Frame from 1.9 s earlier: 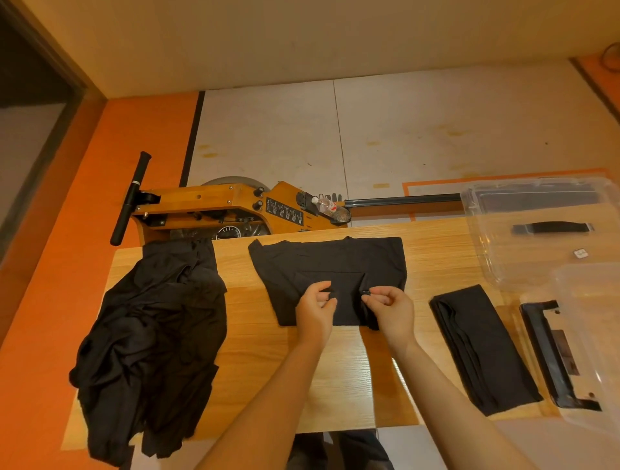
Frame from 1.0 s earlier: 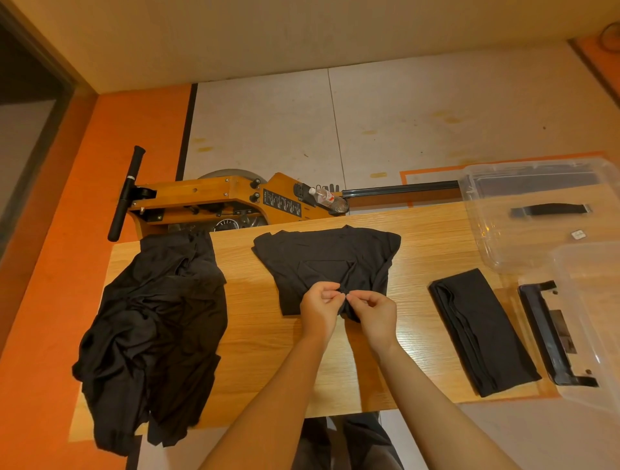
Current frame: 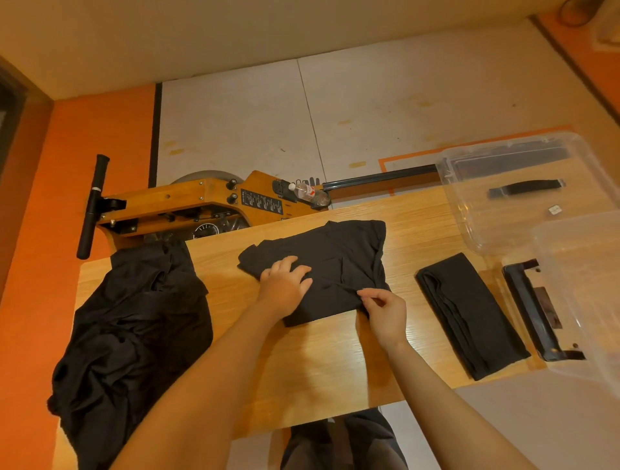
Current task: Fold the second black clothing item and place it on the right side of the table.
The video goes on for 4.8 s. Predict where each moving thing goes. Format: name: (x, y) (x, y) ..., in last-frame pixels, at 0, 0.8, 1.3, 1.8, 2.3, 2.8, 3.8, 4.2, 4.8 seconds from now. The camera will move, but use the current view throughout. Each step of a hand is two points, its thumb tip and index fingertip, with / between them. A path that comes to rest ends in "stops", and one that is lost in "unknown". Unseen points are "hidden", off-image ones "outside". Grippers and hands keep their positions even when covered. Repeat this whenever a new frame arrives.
black fabric garment: (322, 270) (330, 286) (334, 287) (334, 279) (329, 272) (330, 271) (326, 249) (324, 200) (312, 213)
left hand: (309, 275)/(308, 264) (316, 282)/(321, 278) (318, 281)/(330, 288) (316, 274)/(321, 272) (310, 279)/(313, 274) (308, 288)/(320, 278) (296, 212)/(303, 208) (261, 144)/(266, 145) (230, 144)/(232, 138)
right hand: (366, 296)/(359, 291) (372, 283)/(371, 282) (377, 290)/(374, 281) (385, 285)/(382, 276) (394, 276)/(390, 268) (396, 276)/(392, 267) (407, 223)/(401, 212) (414, 152)/(406, 140) (387, 150)/(381, 132)

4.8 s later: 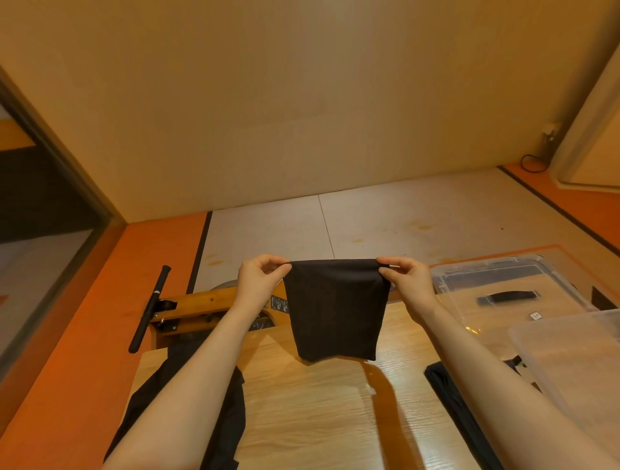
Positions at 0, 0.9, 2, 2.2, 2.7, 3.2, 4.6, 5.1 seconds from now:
black fabric garment: (336, 308) (320, 297) (320, 354) (326, 374) (331, 387) (333, 399) (335, 405) (335, 405)
left hand: (288, 264)/(289, 261) (277, 264)/(282, 256) (287, 392)/(289, 385) (294, 420)/(298, 417) (302, 419)/(304, 436) (308, 426)/(315, 435) outside/(319, 416) (317, 427)/(304, 380)
right hand: (383, 268)/(378, 258) (357, 254)/(351, 249) (359, 373)/(356, 366) (367, 398)/(363, 393) (373, 406)/(375, 413) (367, 414)/(367, 427) (378, 463)/(375, 409) (362, 401)/(364, 378)

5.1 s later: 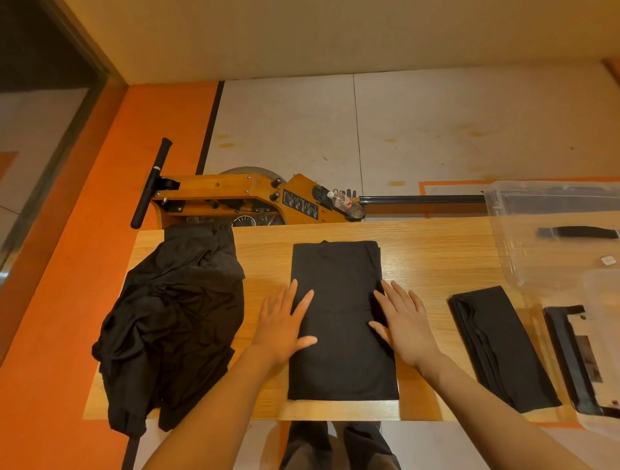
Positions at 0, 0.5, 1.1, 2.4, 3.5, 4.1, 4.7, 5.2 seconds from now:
black fabric garment: (340, 320) (340, 320) (341, 317) (340, 315) (342, 344) (341, 345) (339, 333) (333, 315)
left hand: (317, 334)/(310, 288) (314, 306)/(312, 252) (305, 254)/(298, 234) (301, 256)/(304, 244) (295, 322)/(297, 316) (305, 320)/(304, 309) (310, 323)/(313, 288) (301, 282)/(301, 260)
right hand: (371, 318)/(377, 295) (362, 302)/(371, 259) (375, 254)/(383, 239) (381, 250)/(377, 244) (388, 325)/(385, 313) (384, 318)/(386, 304) (372, 325)/(374, 291) (371, 283)/(372, 270)

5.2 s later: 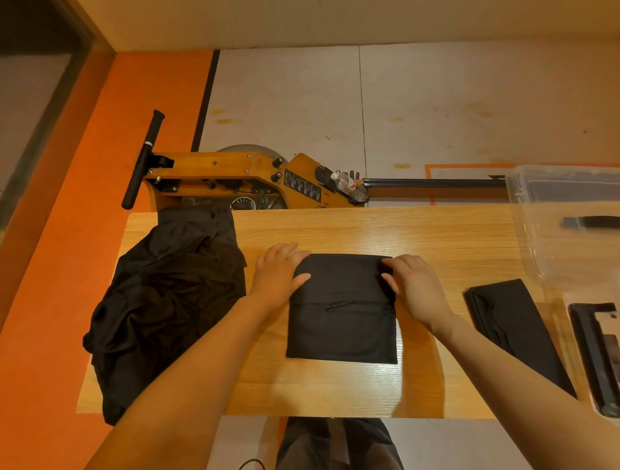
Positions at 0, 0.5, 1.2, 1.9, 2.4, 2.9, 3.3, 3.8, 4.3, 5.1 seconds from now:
black fabric garment: (343, 307) (342, 309) (342, 304) (340, 290) (339, 291) (340, 314) (339, 322) stops
left hand: (307, 271)/(307, 247) (303, 265)/(304, 258) (300, 260)/(308, 254) (292, 245)/(300, 244) (292, 251)/(298, 246) (289, 293)/(291, 279) (294, 316)/(292, 310) (314, 330)/(313, 293) (301, 328)/(313, 297) (306, 307)/(302, 301)
right hand: (384, 274)/(384, 259) (381, 267)/(375, 267) (386, 262)/(379, 254) (381, 250)/(379, 243) (382, 254)/(380, 238) (390, 300)/(382, 279) (384, 316)/(387, 305) (366, 333)/(368, 297) (376, 330)/(373, 298) (377, 338)/(375, 298)

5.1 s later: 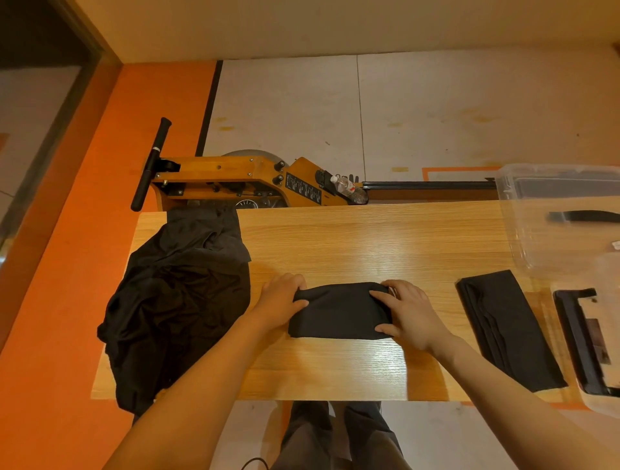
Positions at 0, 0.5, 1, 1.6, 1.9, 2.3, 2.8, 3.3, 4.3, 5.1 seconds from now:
black fabric garment: (342, 310) (344, 312) (378, 274) (454, 241) (461, 240) (463, 244) (465, 242) (463, 237) stops
left hand: (307, 298)/(304, 293) (294, 301)/(313, 308) (345, 262)/(355, 246) (433, 206)/(455, 197) (447, 200)/(466, 194) (460, 236)/(471, 209) (462, 234)/(475, 208) (476, 250)/(487, 221) (484, 318)/(510, 303) (454, 295)/(471, 269)
right hand: (374, 327)/(372, 289) (381, 329)/(377, 316) (412, 290)/(410, 272) (468, 263)/(485, 251) (470, 265)/(493, 256) (470, 269)/(495, 260) (473, 265)/(498, 258) (488, 295)/(498, 286) (498, 344)/(523, 344) (473, 332)/(500, 314)

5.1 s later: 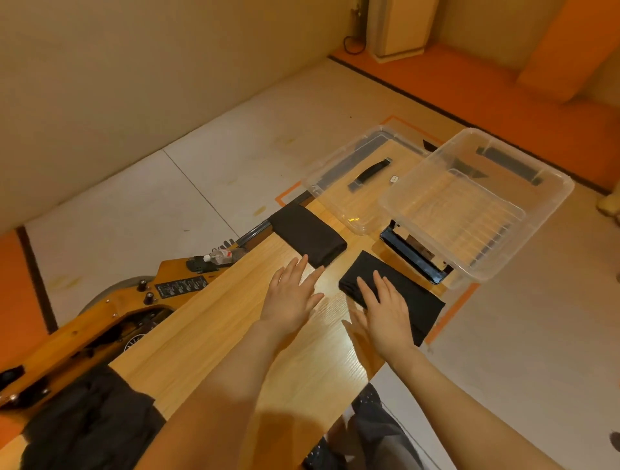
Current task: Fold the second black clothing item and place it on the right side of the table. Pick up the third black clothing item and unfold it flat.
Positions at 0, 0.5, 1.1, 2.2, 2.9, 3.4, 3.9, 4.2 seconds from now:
crumpled black garment: (92, 424) (92, 424) (92, 424) outside outside outside outside outside
left hand: (322, 290)/(320, 263) (204, 342)/(188, 318) outside outside outside/(89, 460) outside/(88, 465) outside/(88, 462) (118, 454)/(102, 442)
right hand: (353, 304)/(360, 277) (243, 319)/(237, 290) (163, 426)/(134, 406) (141, 416)/(139, 406) (170, 360)/(169, 357) (169, 405)/(162, 385) (160, 392)/(156, 395) (154, 388)/(137, 399)

